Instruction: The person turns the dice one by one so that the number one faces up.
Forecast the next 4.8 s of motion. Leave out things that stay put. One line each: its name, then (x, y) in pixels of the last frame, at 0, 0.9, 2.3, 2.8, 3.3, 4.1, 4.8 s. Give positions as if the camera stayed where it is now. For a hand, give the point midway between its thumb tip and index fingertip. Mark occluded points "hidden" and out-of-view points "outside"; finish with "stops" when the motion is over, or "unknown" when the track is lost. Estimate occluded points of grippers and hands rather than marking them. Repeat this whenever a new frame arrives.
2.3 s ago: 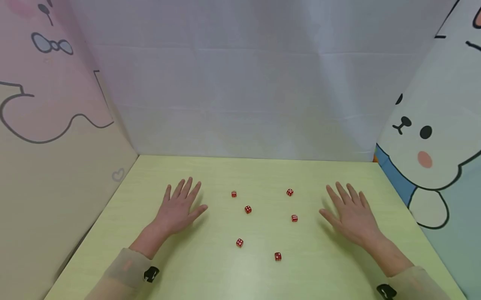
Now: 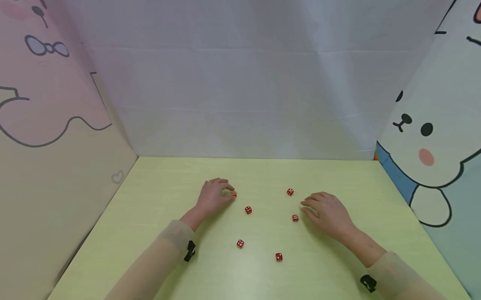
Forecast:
red die with white pips: (290, 192) (290, 192) (290, 191) (291, 191) (296, 191) (300, 194) (300, 193)
right hand: (301, 208) (304, 204) (292, 193) (291, 193) (297, 192) (301, 194) (301, 193)

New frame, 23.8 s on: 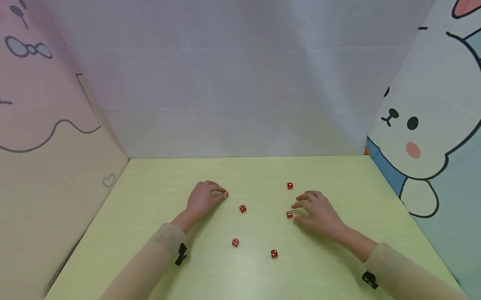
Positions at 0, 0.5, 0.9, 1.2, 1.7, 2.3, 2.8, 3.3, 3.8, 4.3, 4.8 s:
red die with white pips: (289, 215) (289, 214) (289, 215) (289, 215) (294, 209) (295, 208) (296, 208) (296, 208) (294, 207) (290, 206) (289, 209)

